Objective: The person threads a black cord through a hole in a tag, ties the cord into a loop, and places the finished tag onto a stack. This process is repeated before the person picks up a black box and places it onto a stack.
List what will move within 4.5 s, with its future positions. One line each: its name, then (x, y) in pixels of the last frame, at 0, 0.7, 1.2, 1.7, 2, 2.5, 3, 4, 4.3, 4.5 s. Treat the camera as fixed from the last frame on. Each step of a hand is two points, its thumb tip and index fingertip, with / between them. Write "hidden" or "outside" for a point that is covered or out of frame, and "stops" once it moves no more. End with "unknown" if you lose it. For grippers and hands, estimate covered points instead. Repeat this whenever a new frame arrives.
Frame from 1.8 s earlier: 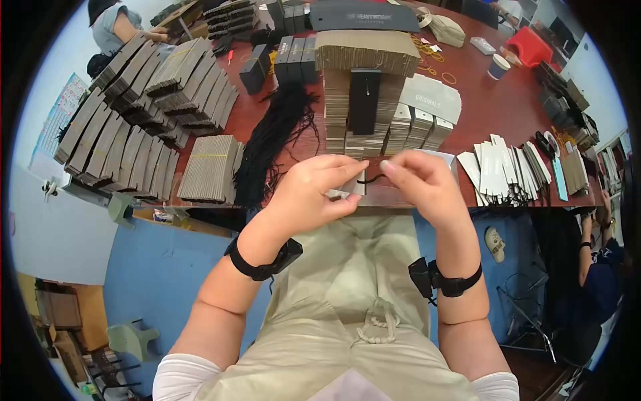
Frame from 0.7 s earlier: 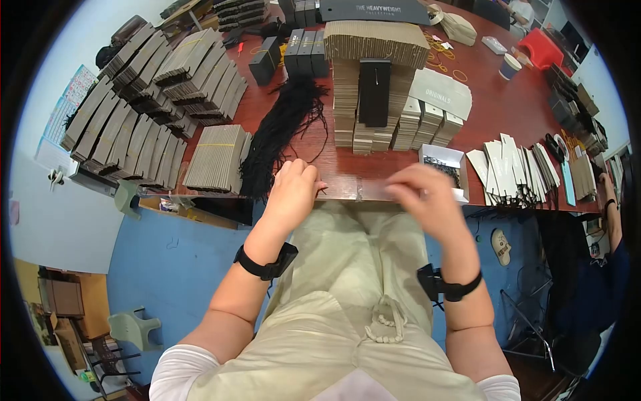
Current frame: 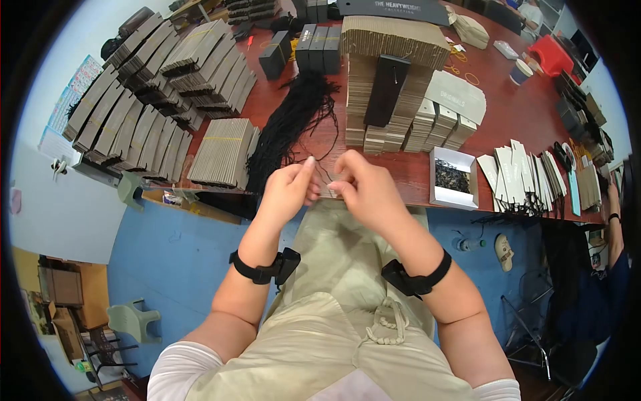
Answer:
black cord: (324, 172) (387, 189) (384, 187) (381, 179) (385, 181) (387, 175) (382, 173) (385, 175) stops
left hand: (315, 163)/(317, 179) (343, 156)/(352, 186) (372, 184)/(374, 199) (369, 181)/(377, 187) (369, 180)/(376, 184) (380, 180)/(381, 182) (377, 179)/(376, 180) (378, 181)/(378, 179) stops
right hand: (334, 183)/(340, 175) (398, 177)/(392, 180) (394, 180)/(378, 181) (396, 174)/(382, 174) (391, 176)/(380, 172) (395, 176)/(386, 170) (450, 186)/(451, 182) (432, 169)/(429, 161) (410, 170)/(400, 169) (410, 170)/(397, 172)

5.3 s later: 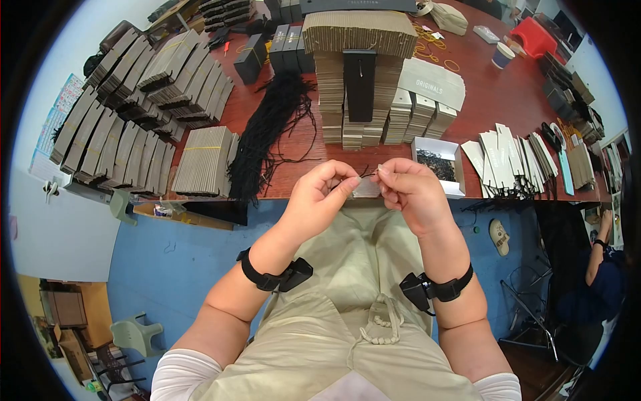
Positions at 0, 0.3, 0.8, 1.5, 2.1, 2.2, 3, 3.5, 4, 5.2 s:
black cord: (367, 174) (365, 175) (363, 174) (353, 194) (367, 173) (364, 169) (373, 171) (380, 169) (370, 170) (370, 186)
left hand: (356, 184)/(356, 178) (355, 181)/(355, 177) (355, 182)/(357, 180) (342, 191)/(341, 188) (350, 177)/(353, 176) (351, 178)/(353, 176) (354, 187)/(359, 176) (356, 187)/(357, 184) (348, 169)/(352, 173) (349, 179)/(347, 199)
right hand: (383, 167)/(378, 175) (373, 173)/(368, 181) (371, 173)/(362, 166) (363, 192)/(361, 185) (362, 182)/(366, 180) (361, 183)/(365, 182) (372, 177)/(383, 177) (373, 180)/(381, 181) (372, 175)/(379, 171) (364, 189)/(362, 183)

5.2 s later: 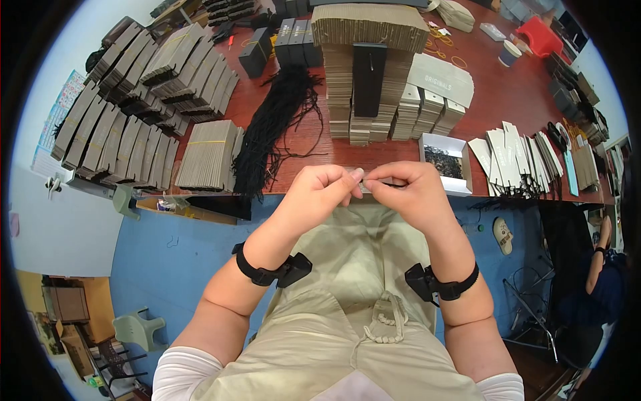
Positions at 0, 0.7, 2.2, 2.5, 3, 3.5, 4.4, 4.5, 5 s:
black cord: (379, 182) (390, 177) (356, 174) (344, 177) (364, 96) (361, 76) (346, 117) (349, 114) (346, 125)
pale ORIGINALS paper tag: hidden hidden (444, 75) (443, 76) (376, 94) (369, 87) (345, 143) (352, 134) (352, 136)
left hand: (357, 174)/(355, 195) (384, 187)/(386, 180) (343, 176)/(348, 190) (339, 172)/(343, 182) (354, 110)/(365, 118) (352, 91)/(356, 102) (339, 126)/(349, 138) (341, 128)/(353, 141) (323, 150)/(331, 150)
right hand: (372, 185)/(370, 179) (388, 183)/(389, 175) (442, 93)/(442, 78) (457, 91)/(462, 77) (380, 104)/(386, 93) (365, 93)/(399, 71) (373, 106)/(375, 99) (370, 81)/(362, 82) (403, 72)/(388, 73)

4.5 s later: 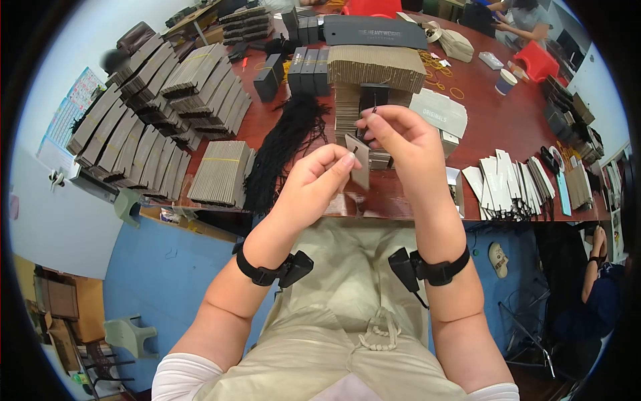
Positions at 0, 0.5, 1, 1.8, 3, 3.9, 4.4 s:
black cord: (357, 146) (353, 155) (360, 171) (381, 169) (475, 203) hidden hidden
pale ORIGINALS paper tag: (359, 163) (358, 165) (356, 183) (359, 189) (430, 196) hidden hidden
black cord: hidden hidden hidden hidden hidden (323, 157) (335, 184)
left hand: (349, 158)/(358, 169) (332, 176)/(338, 176) (326, 164)/(333, 156) (361, 198)/(364, 167) (341, 198)/(348, 176) (321, 170)/(319, 167) (329, 169)/(325, 167)
right hand: (375, 118)/(369, 119) (403, 112)/(391, 112) (371, 154)/(363, 131) (411, 139)/(405, 135) (474, 194)/(472, 202) (368, 198)/(369, 188) (341, 203)/(339, 175)

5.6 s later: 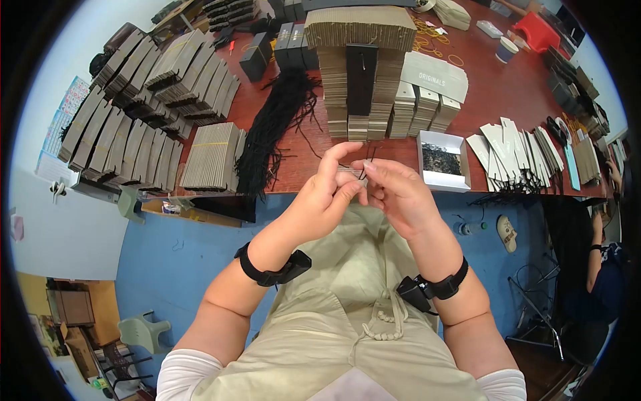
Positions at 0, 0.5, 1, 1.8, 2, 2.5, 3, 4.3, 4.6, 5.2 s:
black cord: (364, 170) (363, 163) (368, 164) (371, 161) (377, 162) (378, 169) (378, 171) (373, 176) (362, 188) (376, 168)
left hand: (357, 185)/(355, 145) (341, 149)/(363, 150) (362, 170)/(366, 169) (362, 171)/(365, 172) (368, 170)/(370, 170) (363, 178)/(363, 173) (362, 181)/(363, 175) (362, 182)/(364, 178) (351, 189)/(350, 185) (361, 175)/(358, 172)
right hand: (371, 166)/(355, 167) (364, 167)/(357, 162) (375, 161)/(362, 157) (438, 150)/(439, 152) (424, 155)/(425, 157) (403, 164)/(402, 157) (400, 164)/(407, 159) (384, 166)/(377, 162) (380, 178)/(378, 171) (372, 173)/(373, 174)

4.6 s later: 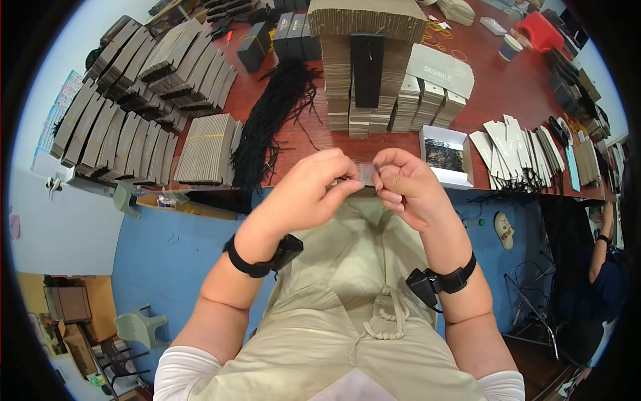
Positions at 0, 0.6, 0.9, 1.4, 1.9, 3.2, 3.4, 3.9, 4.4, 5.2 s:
black cord: (365, 184) (380, 164) (375, 166) (378, 166) (371, 170) (385, 181) (383, 189) (378, 185) (374, 169) (366, 179)
left hand: (353, 185)/(352, 181) (364, 171)/(360, 167) (362, 172)/(358, 167) (365, 187)/(368, 171) (363, 186)/(365, 181) (377, 182)/(372, 175) (368, 177)/(366, 171) (369, 170)/(371, 169) (360, 163)/(359, 163) (359, 168)/(357, 177)
right hand: (384, 174)/(381, 167) (375, 169)/(376, 170) (379, 165)/(379, 162) (384, 171)/(387, 166) (382, 174)/(385, 169) (390, 183)/(397, 180) (391, 185)/(399, 180) (393, 182)/(393, 170) (387, 169)/(382, 158) (381, 181)/(378, 176)

